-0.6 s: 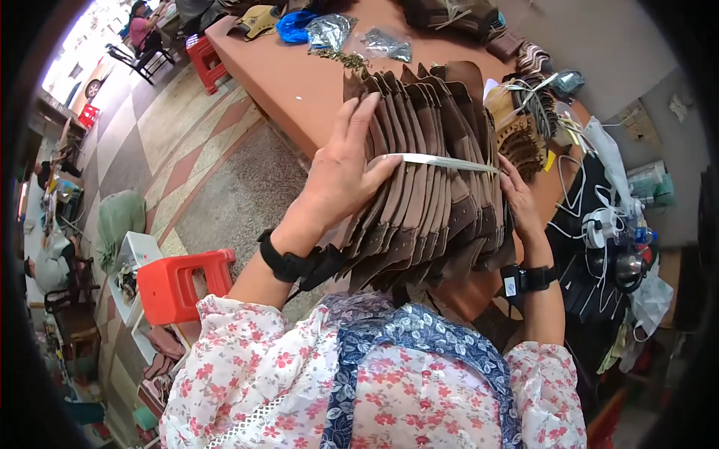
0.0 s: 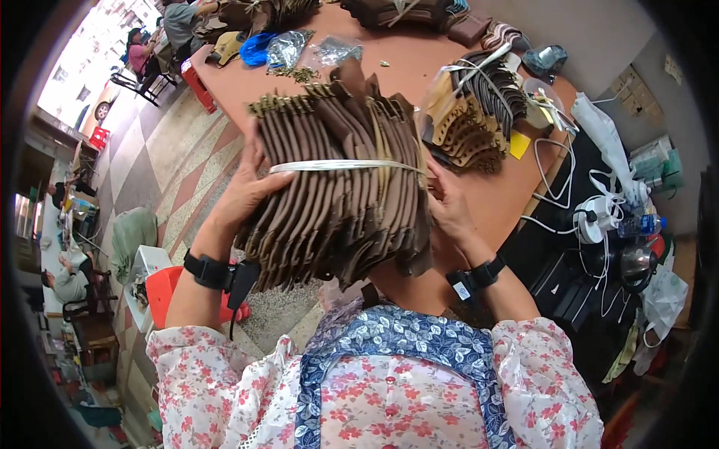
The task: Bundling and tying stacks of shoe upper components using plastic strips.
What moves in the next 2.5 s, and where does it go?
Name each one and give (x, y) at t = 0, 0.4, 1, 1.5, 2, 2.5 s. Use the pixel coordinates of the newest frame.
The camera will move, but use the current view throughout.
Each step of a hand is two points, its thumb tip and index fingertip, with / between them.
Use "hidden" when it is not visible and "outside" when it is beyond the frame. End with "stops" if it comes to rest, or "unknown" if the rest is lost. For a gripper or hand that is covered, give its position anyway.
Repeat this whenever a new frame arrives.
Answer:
left hand: (290, 173)/(257, 118) (280, 173)/(245, 130) (279, 172)/(245, 127) (281, 172)/(249, 127) (289, 171)/(250, 127) (294, 161)/(259, 119)
right hand: (426, 190)/(425, 162) (427, 179)/(423, 150) (424, 171)/(418, 148) (427, 167)/(420, 147) (430, 167)/(423, 153) (425, 156)/(425, 148)

